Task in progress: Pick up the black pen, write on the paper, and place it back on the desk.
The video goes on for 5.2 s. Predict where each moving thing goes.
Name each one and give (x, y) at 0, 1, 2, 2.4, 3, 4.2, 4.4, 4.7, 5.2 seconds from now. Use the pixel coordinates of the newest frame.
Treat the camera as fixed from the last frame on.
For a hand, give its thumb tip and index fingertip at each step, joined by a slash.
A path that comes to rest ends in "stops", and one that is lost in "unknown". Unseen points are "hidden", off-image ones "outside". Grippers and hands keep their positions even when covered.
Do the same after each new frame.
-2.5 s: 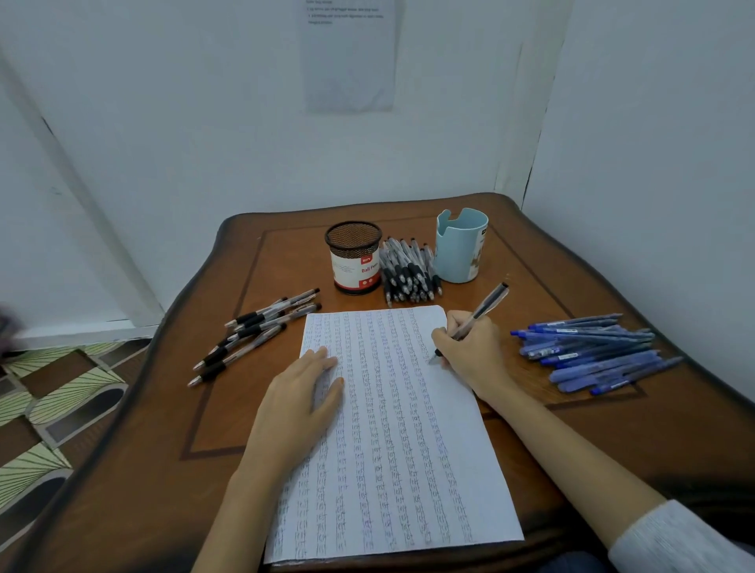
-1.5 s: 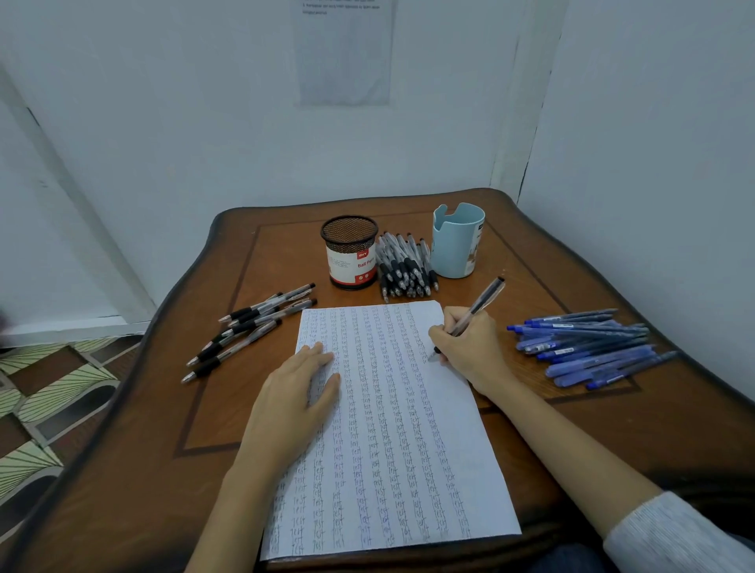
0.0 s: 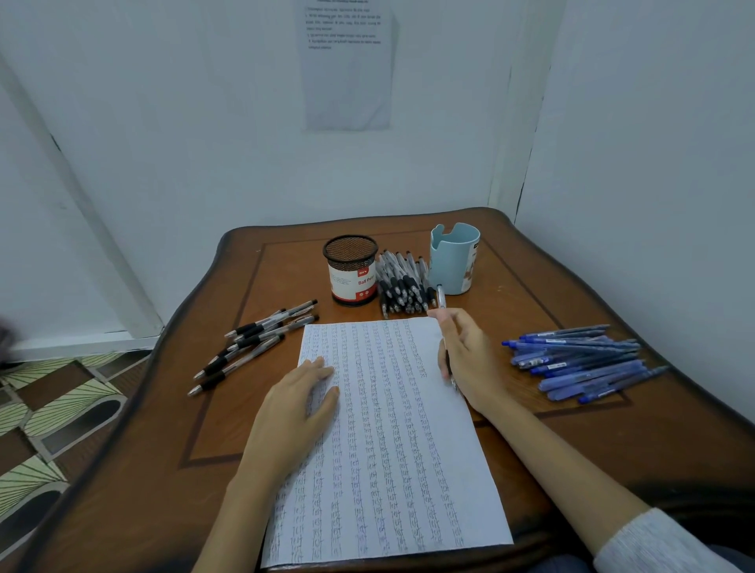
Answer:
black pen with clear barrel: (446, 334) (428, 263) hidden hidden hidden hidden hidden hidden hidden
black pen with clear barrel: (236, 365) (236, 365) (236, 365) (236, 365) (243, 358) (468, 335) (491, 337) (462, 336) (464, 338)
left hand: (337, 386)/(336, 360) (328, 383)/(335, 366) (279, 373)/(288, 360) (265, 405)/(255, 386) (265, 405)/(255, 391) (350, 395)/(345, 374) (346, 408)/(353, 378) stops
right hand: (439, 311)/(428, 317) (426, 271)/(438, 264) (342, 332)/(330, 335) (279, 347)/(267, 336) (274, 344)/(277, 343) (463, 302)/(431, 330) (443, 322)/(451, 344) (419, 318)/(433, 357) (439, 348)/(449, 357)

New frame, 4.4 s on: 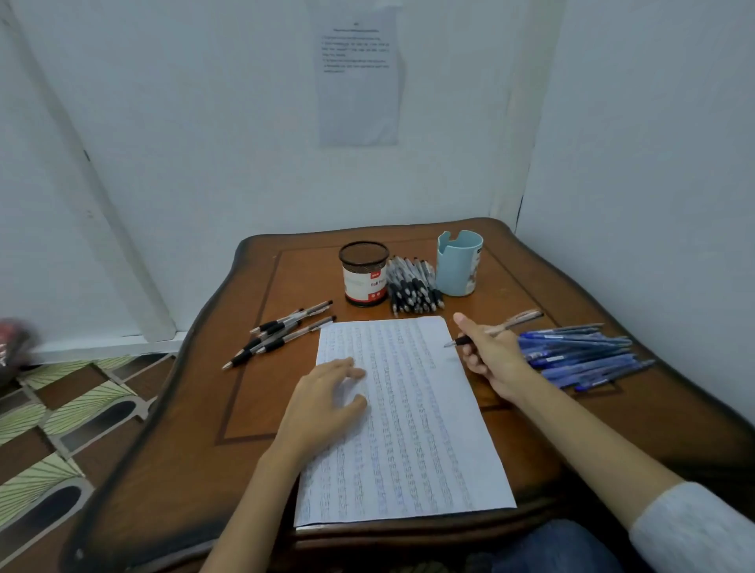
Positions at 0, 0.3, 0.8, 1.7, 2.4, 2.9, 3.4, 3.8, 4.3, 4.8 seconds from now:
black pen with clear barrel: (494, 330) (469, 329) (470, 332) (474, 334) (474, 334) (466, 339) (457, 339) (442, 278) hidden hidden
left hand: (364, 393)/(369, 368) (365, 390)/(369, 367) (366, 391)/(369, 368) (367, 392)/(370, 369) (365, 392)/(371, 369) (365, 391)/(370, 370) (360, 387)/(362, 366) (344, 379)/(351, 359) stops
right hand: (451, 318)/(459, 338) (429, 314)/(442, 351) (446, 343)/(457, 350) (448, 341)/(460, 348) (447, 342)/(453, 349) (457, 309)/(446, 322) (457, 325)/(434, 325) (447, 272)/(437, 276) (439, 285)/(434, 273) (350, 319)/(340, 309)

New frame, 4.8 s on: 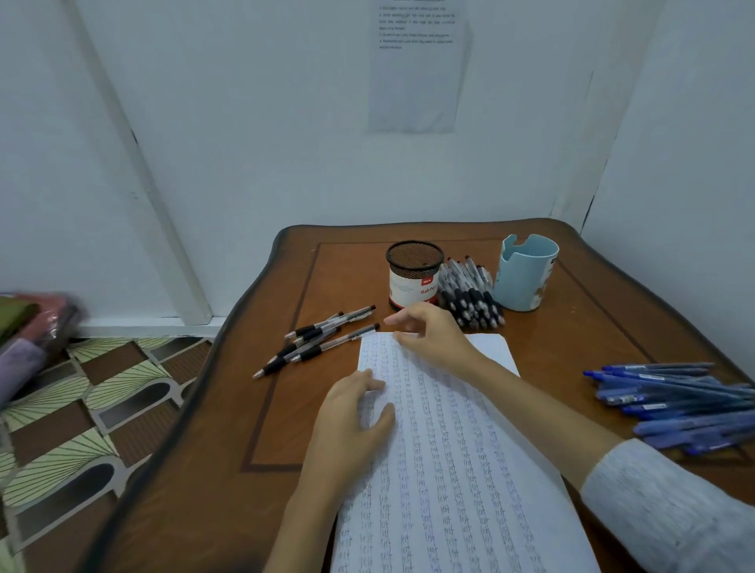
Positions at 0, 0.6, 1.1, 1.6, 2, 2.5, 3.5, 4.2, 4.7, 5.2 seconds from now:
black pen with clear barrel: (334, 344) (339, 348) (481, 327) (524, 367) (504, 358) (557, 368) (545, 371) stops
right hand: (395, 332)/(385, 319) (378, 336)/(380, 336) (480, 256)/(463, 266) (505, 301)/(485, 291) (522, 319)/(487, 350) (491, 359)/(510, 383) (502, 379)/(519, 391) (506, 380)/(528, 394) (507, 378)/(528, 392) (535, 336)/(518, 345)

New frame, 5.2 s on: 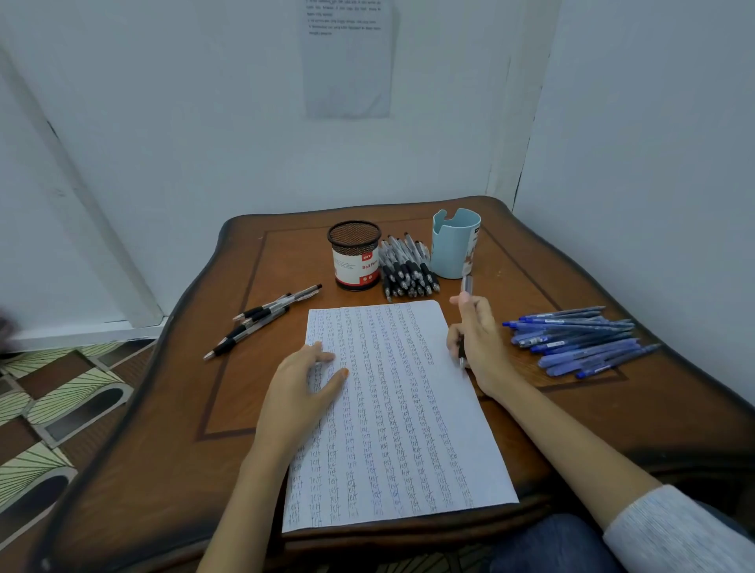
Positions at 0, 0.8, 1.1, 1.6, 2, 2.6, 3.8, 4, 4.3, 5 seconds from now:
black pen with clear barrel: (464, 323) (440, 309) (436, 255) hidden hidden hidden hidden hidden hidden hidden
black pen with clear barrel: (285, 302) (285, 302) (285, 302) (285, 302) (285, 302) (300, 293) (475, 338) (476, 334) (475, 348) (476, 317)
right hand: (458, 294)/(446, 304) (437, 327)/(425, 302) (432, 272)/(438, 264) (417, 256)/(409, 255) (325, 297)/(312, 274) (317, 292)/(315, 287) (475, 279)/(447, 292) (478, 274)/(442, 291) (476, 291)/(444, 294) (437, 299)/(444, 325)

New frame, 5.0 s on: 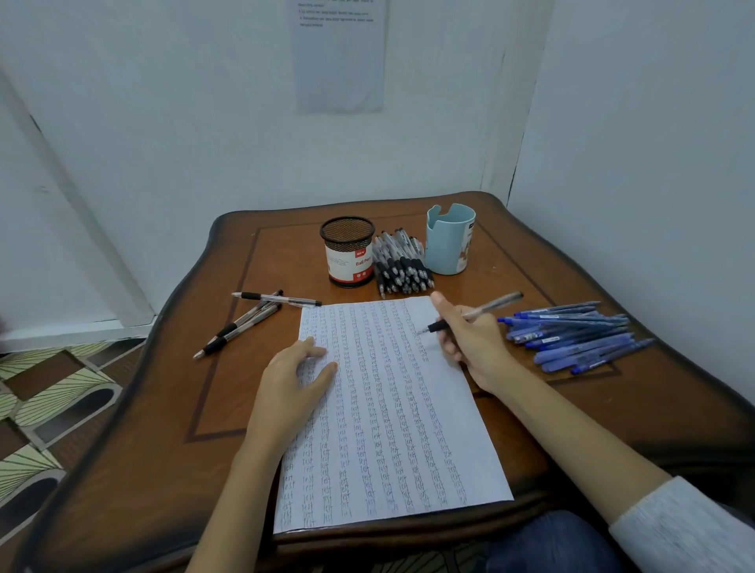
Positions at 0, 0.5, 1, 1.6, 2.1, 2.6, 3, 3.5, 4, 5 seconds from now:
black pen with clear barrel: (471, 314) (462, 316) (458, 319) (461, 318) (464, 319) (465, 319) (459, 312) (445, 318) (434, 315) hidden
right hand: (431, 296)/(438, 322) (420, 314)/(441, 339) (432, 332)/(446, 343) (435, 331)/(449, 342) (435, 330)/(449, 340) (437, 331)/(452, 340) (450, 292)/(438, 306) (435, 299)/(428, 304) (426, 304)/(416, 313) (409, 246)/(405, 242)

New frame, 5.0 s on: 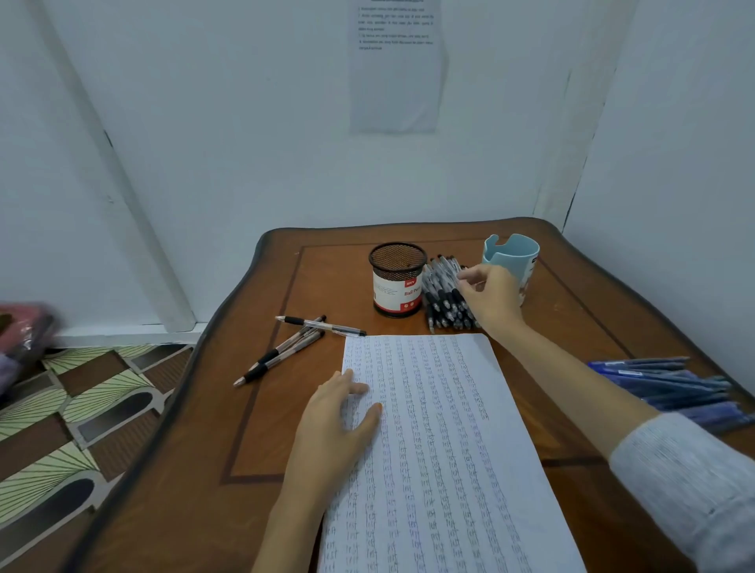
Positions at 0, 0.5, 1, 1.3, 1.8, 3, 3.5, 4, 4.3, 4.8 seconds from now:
black pen with clear barrel: (321, 326) (322, 327) (338, 324) (371, 301) (501, 362) (554, 377) (542, 385) stops
right hand: (463, 278)/(459, 273) (372, 328)/(368, 317) (359, 332)/(358, 331) (398, 291)/(396, 292) (494, 290)/(487, 306) (497, 356)/(512, 367) (475, 375)/(500, 400) (501, 381)/(518, 403) (498, 382)/(514, 401) (502, 382)/(521, 403)

